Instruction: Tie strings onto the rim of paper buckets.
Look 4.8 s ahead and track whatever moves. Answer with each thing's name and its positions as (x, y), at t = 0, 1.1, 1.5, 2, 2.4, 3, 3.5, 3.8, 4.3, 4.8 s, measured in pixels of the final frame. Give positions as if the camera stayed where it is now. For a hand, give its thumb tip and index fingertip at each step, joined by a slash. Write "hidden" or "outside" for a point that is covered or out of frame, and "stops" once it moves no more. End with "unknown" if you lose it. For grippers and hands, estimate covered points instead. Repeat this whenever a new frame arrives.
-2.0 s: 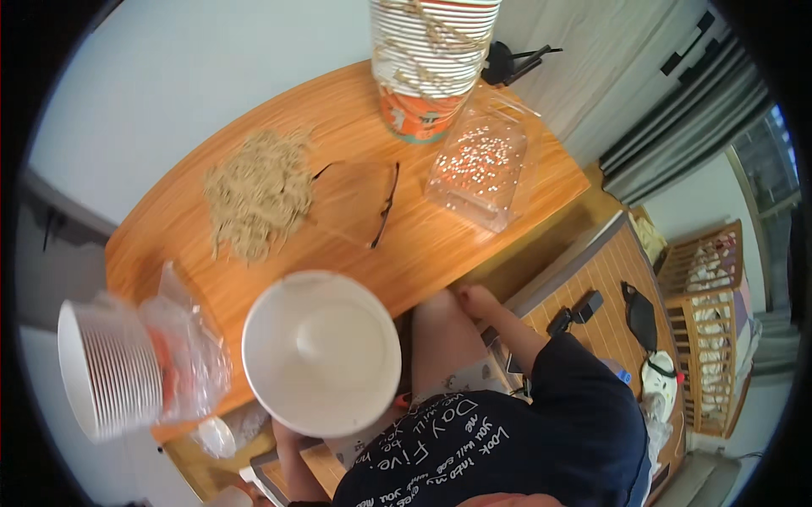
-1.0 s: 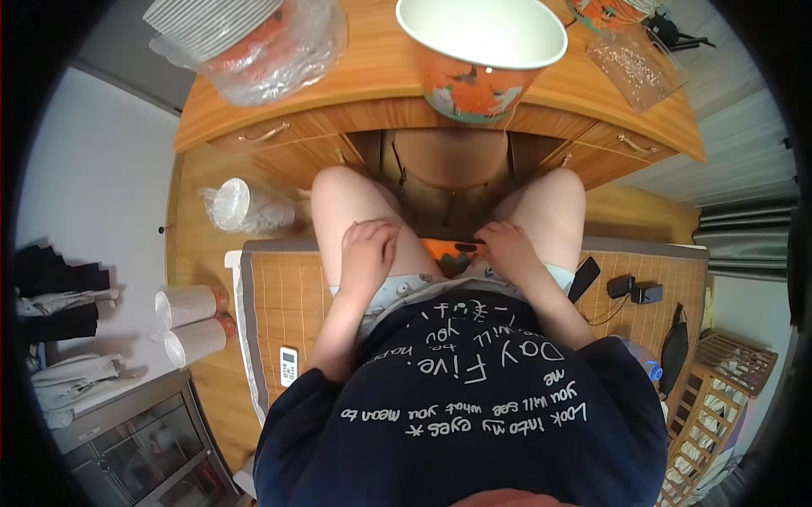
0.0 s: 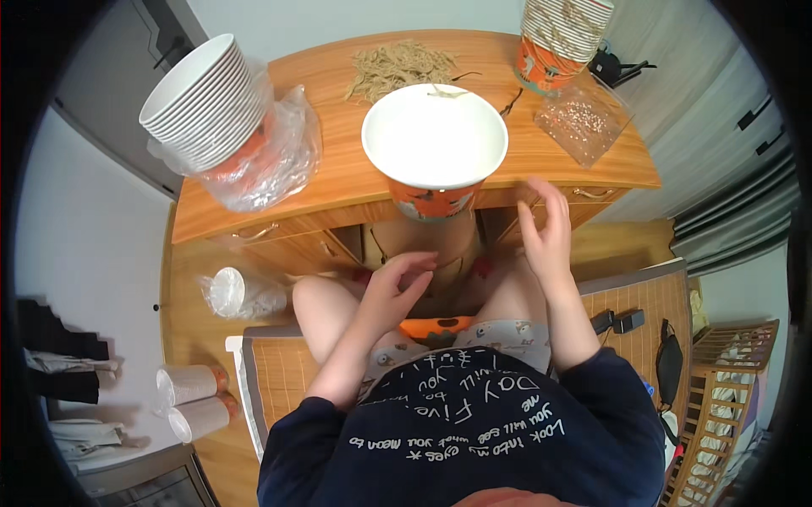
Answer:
orange paper bucket: (435, 150) (435, 150) (435, 150) (435, 150) (435, 150) (435, 150) (435, 150) (435, 150) (435, 150) (418, 143)
piece of twine: (447, 93) (503, 147) (480, 129) (421, 161) (405, 171) (384, 176) (401, 175) (409, 176) (396, 173) (391, 166)
left hand: (427, 277)/(431, 255) (494, 276)/(510, 280) (523, 242)/(543, 215) (465, 262)/(475, 219) (445, 264)/(455, 237) (450, 284)/(457, 216) (453, 276)/(459, 223) (457, 273)/(455, 254) (445, 245)/(438, 233) (432, 210)/(421, 212)
right hand: (523, 207)/(530, 184) (544, 221)/(552, 199) (507, 269)/(526, 212) (478, 300)/(476, 251) (465, 296)/(455, 241) (465, 259)/(473, 243) (463, 266)/(487, 246) (463, 261)/(474, 247) (452, 243)/(471, 218) (477, 200)/(484, 158)

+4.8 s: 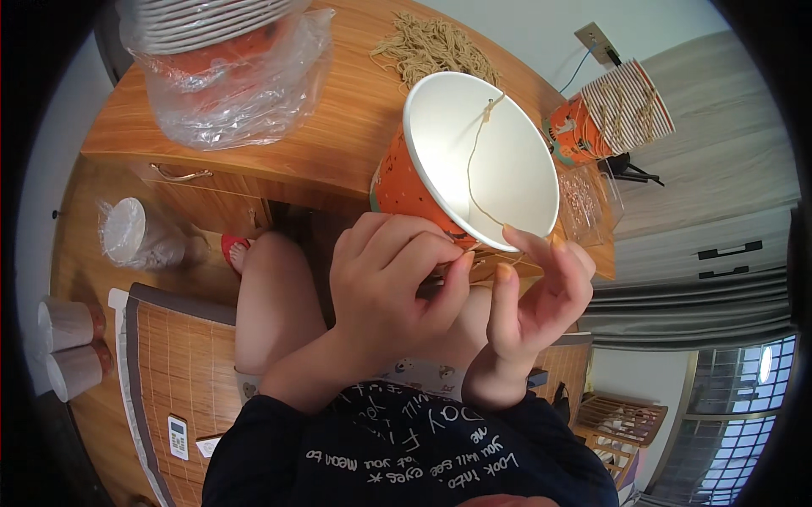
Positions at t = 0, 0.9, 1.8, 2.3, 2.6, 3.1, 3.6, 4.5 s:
orange paper bucket: (466, 162) (470, 164) (469, 159) (469, 159) (469, 159) (468, 147) stops
piece of twine: (473, 200) (473, 208) (479, 213) (479, 210) (488, 206) (521, 198) (522, 202) (512, 207)
left hand: (457, 258)/(449, 261) (470, 256)/(462, 258) (463, 260)/(453, 248) (453, 263)/(462, 254) (454, 260)/(457, 248) (448, 252)/(449, 240) (435, 231)/(429, 222) (454, 250)/(450, 234)
right hand: (509, 266)/(559, 238) (504, 268)/(547, 231) (521, 302)/(558, 284) (475, 302)/(482, 295) (464, 281)/(471, 262) (453, 265)/(478, 230) (460, 262)/(472, 253) (471, 262)/(481, 240)

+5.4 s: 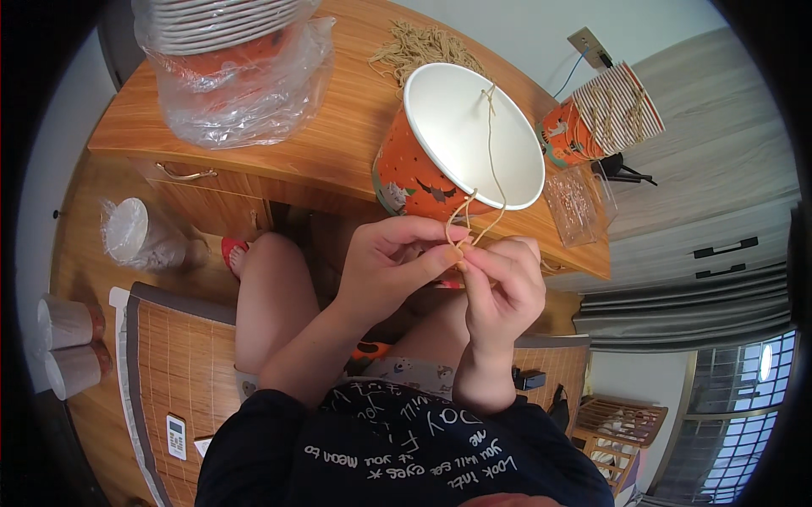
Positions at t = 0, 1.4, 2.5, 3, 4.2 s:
orange paper bucket: (461, 143) (445, 137) (444, 142) (447, 142) (453, 148)
piece of twine: (502, 199) (474, 153) (467, 175) (468, 179) (461, 184)
left hand: (449, 248)/(460, 228) (420, 233)/(420, 216) (418, 224)/(417, 207) (418, 229)/(417, 214) (437, 239)/(439, 230)
right hand: (451, 258)/(464, 247) (431, 228)/(433, 204) (443, 218)/(486, 235) (450, 221)/(492, 230) (465, 232)/(512, 235)

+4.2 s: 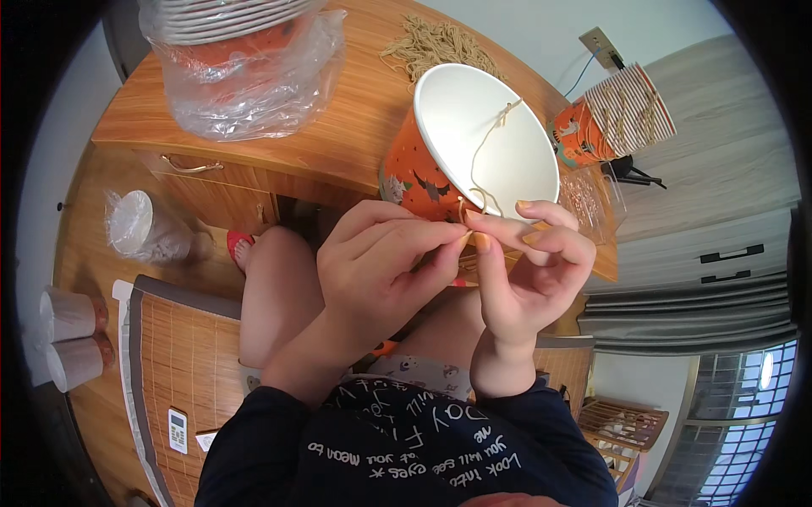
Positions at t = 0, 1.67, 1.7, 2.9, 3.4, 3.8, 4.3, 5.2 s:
orange paper bucket: (471, 146) (478, 148) (478, 149) (482, 152) (483, 150) (492, 164) (628, 90) (634, 98)
piece of twine: (477, 183) (524, 197) (523, 197) (524, 208) (519, 210) (544, 144) (650, 192) hidden
left hand: (450, 239)/(454, 229) (455, 236)/(457, 233) (456, 236)/(458, 234) (460, 256)/(468, 247) (456, 212)/(466, 217) (461, 250)/(463, 245) (379, 193)/(382, 177) (342, 162)/(344, 147)
right hand: (480, 232)/(528, 237) (456, 250)/(492, 239) (454, 252)/(491, 242) (462, 269)/(512, 248) (462, 275)/(477, 267) (547, 225)/(547, 217) (681, 141)/(682, 112) (649, 119)/(655, 133)

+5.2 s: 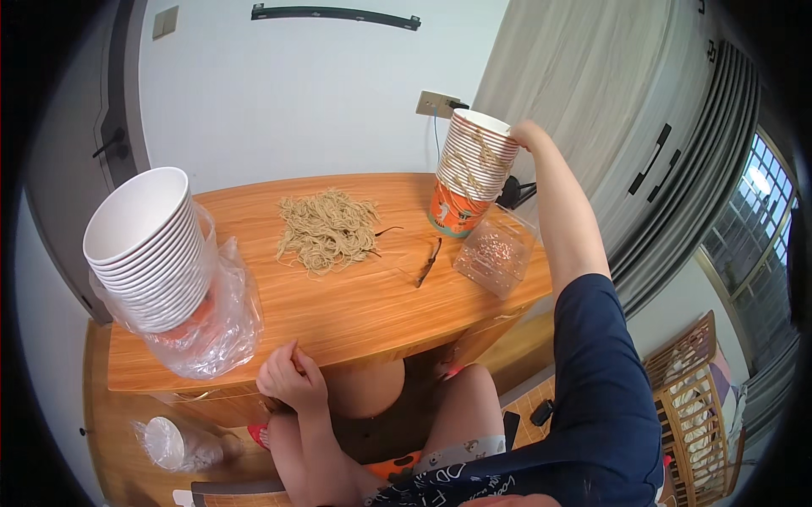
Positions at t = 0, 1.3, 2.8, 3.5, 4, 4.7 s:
orange paper bucket: (137, 218) (137, 218) (129, 106) (368, 323) (350, 286) (349, 286)
left hand: (297, 352)/(291, 342) (300, 360)/(297, 350) (112, 119)/(101, 110) (365, 356)/(356, 347) (357, 333)/(346, 302) (488, 433)/(476, 445)
right hand: (504, 136)/(516, 142) (325, 256)/(324, 253) (408, 499)/(409, 496) outside (392, 497)/(388, 491) (489, 421)/(495, 416)

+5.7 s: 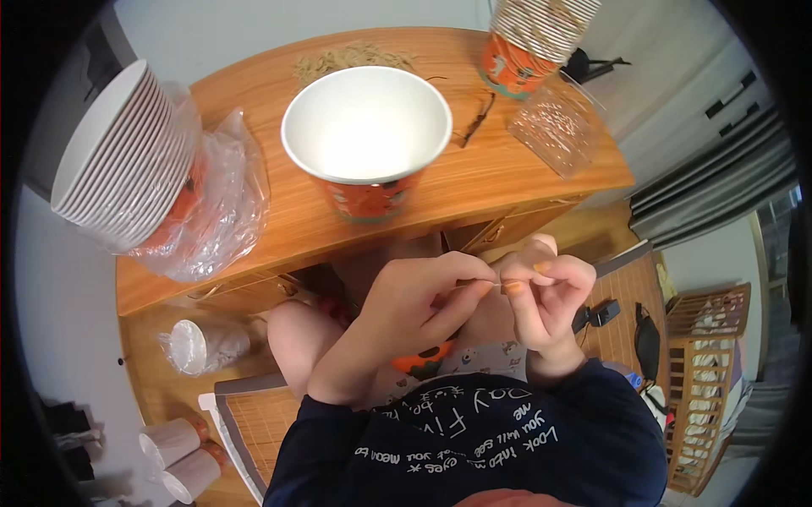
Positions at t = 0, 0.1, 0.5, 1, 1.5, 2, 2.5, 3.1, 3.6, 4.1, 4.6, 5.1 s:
orange paper bucket: (367, 142) (367, 142) (367, 142) (367, 142) (367, 142) (367, 142) (364, 136) (363, 138) (363, 138) (370, 138) (377, 187) (402, 183)
piece of twine: (495, 283) (479, 275) (430, 255) (396, 203) (391, 201) (393, 199) (389, 194) (382, 120) (390, 130) (394, 143) (430, 220) (455, 205)
left hand: (484, 293)/(482, 288) (463, 282)/(461, 273) (423, 267)/(409, 267) (398, 221)/(384, 237) (392, 219)/(379, 233) (393, 211)/(383, 223) (399, 205)/(384, 210) (395, 215)/(371, 221) (407, 219)/(384, 223) (405, 212)/(380, 219) (395, 311)/(375, 315) (442, 306)/(422, 305)
right hand: (502, 283)/(535, 268) (486, 270)/(516, 252) (426, 242)/(451, 213) (439, 235)/(472, 185) (440, 235)/(469, 191) (438, 217)/(463, 179) (389, 211)/(386, 175) (382, 21)/(383, 9) (400, 44)/(414, 36) (382, 83)/(380, 79) (423, 82)/(413, 79) (458, 89)/(454, 91)

